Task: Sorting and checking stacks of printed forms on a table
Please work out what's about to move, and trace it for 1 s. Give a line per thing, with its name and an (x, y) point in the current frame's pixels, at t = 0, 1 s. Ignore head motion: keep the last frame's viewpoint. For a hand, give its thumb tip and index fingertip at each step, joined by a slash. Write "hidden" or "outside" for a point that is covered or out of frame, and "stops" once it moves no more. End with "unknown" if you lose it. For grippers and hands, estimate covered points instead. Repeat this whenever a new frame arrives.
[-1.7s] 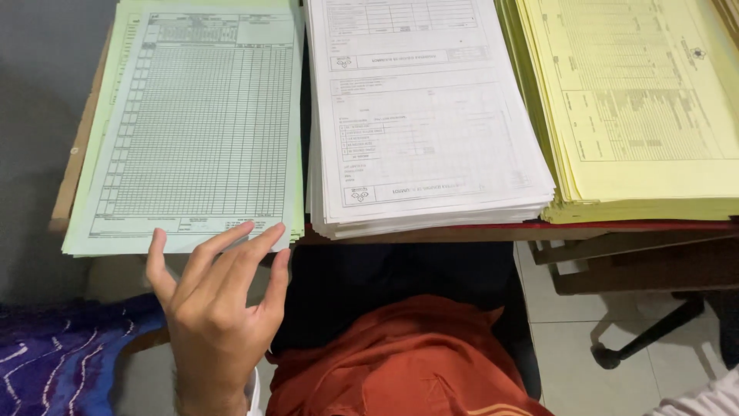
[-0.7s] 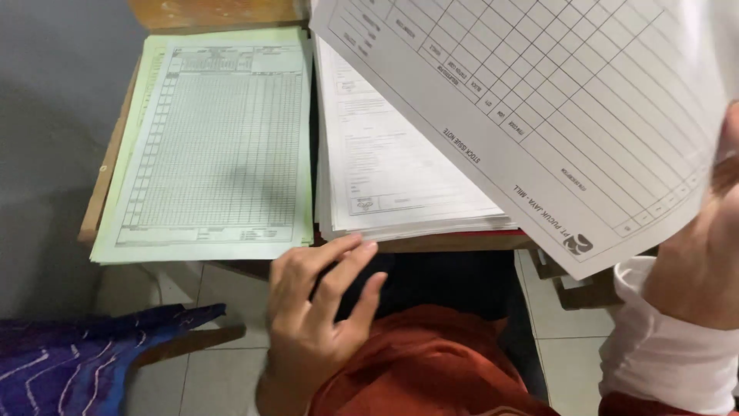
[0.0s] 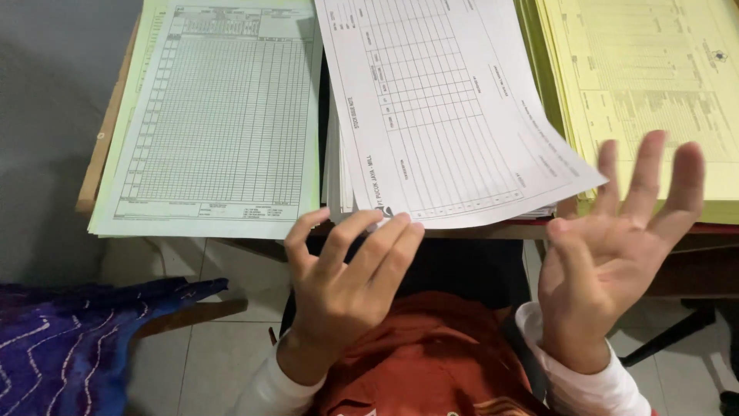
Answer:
white stock issue note form: (445, 98) (417, 117)
left hand: (416, 224)/(416, 228) (384, 273)/(364, 234)
right hand: (548, 223)/(676, 156) (372, 223)/(392, 179)

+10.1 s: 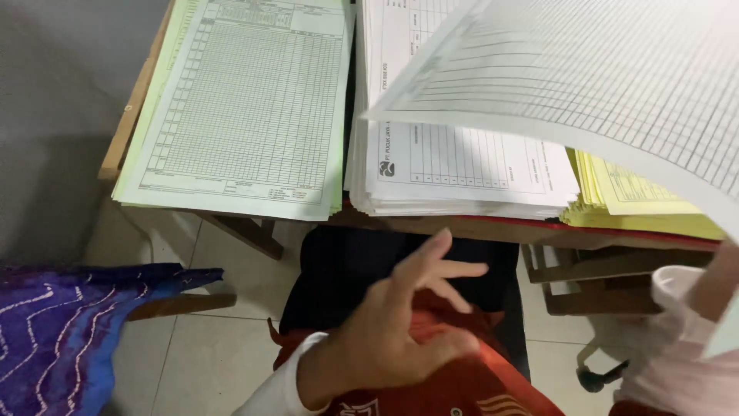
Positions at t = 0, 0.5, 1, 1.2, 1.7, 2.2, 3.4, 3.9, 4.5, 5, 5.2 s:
pale blue-green time sheet: hidden (305, 171) (225, 118) (247, 117) (246, 120) (251, 125) (236, 137) (224, 135) (214, 151) (205, 155) (200, 151)
pale blue-green time sheet: (245, 102) (245, 102) hidden hidden hidden hidden hidden (221, 158) (236, 199) (251, 241) (251, 241)
left hand: (462, 336)/(436, 241) (246, 287)/(137, 212) (123, 243)/(86, 197) (168, 232)/(140, 178) (145, 207)/(172, 199) (167, 218)/(143, 181) (115, 229)/(141, 218) (110, 256)/(127, 252) (150, 258)/(115, 234) (150, 288)/(76, 244) (271, 260)/(217, 230)

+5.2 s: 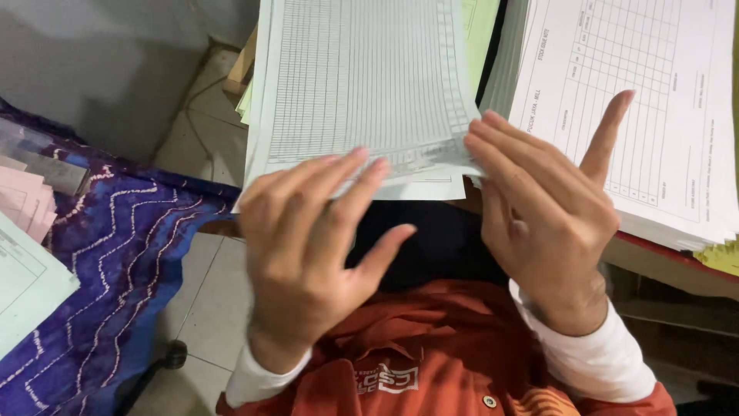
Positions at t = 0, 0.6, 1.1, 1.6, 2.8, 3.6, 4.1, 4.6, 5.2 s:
pale blue-green time sheet: (364, 75) (299, 147) (344, 159) (343, 108) (341, 73) (353, 76) (373, 82) (373, 88) (367, 80)
left hand: (405, 210)/(367, 165) (87, 197)/(90, 201) (293, 163)/(292, 180) (158, 126)/(153, 83) (255, 160)/(226, 117) (279, 169)/(259, 130) (365, 233)/(337, 172) (367, 244)/(313, 160) (302, 206)/(283, 163)
right hand: (475, 154)/(458, 147) (489, 106)/(492, 121) (449, 212)/(466, 211) (424, 174)/(401, 170) (346, 203)/(345, 149) (439, 160)/(399, 147) (503, 125)/(460, 103) (468, 159)/(463, 135) (466, 143)/(460, 151)

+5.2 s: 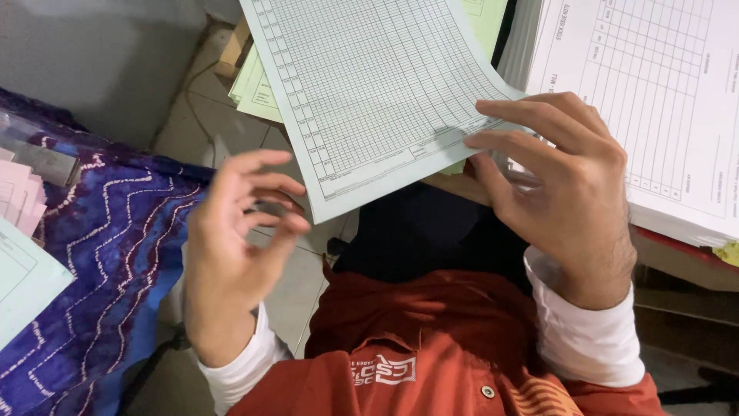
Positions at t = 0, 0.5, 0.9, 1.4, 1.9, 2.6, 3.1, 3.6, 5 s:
pale blue-green time sheet: (369, 69) (358, 65) (351, 65) (341, 54) (325, 54) (324, 55) (300, 54) (318, 57) (326, 59)
stack of light green forms: (256, 87) (246, 86) (239, 84) (209, 48) (204, 65) stops
left hand: (300, 209)/(280, 161) (243, 100)/(235, 90) (247, 96)/(238, 80) (194, 45)/(186, 25) (161, 76)/(160, 81) (260, 160)/(252, 143) (204, 146)/(186, 120) (242, 157)/(219, 112) (276, 184)/(259, 147)
right hand: (478, 138)/(471, 147) (451, 143)/(441, 151) (449, 144)/(436, 151) (430, 133)/(426, 144) (417, 120)/(420, 139) (493, 169)/(504, 154) (701, 237)/(736, 188) (655, 184)/(655, 186) (420, 145)/(400, 136)

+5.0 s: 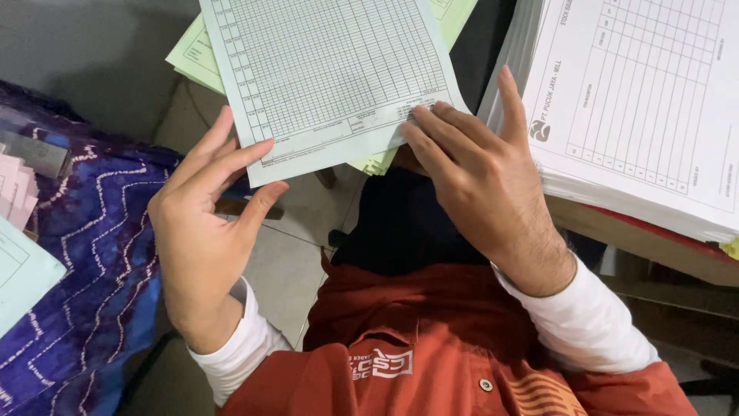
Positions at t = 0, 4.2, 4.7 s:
pale blue-green time sheet: (329, 49) (349, 47) (349, 47)
left hand: (282, 180)/(263, 143) (530, 279)/(549, 243) (512, 222)/(519, 221)

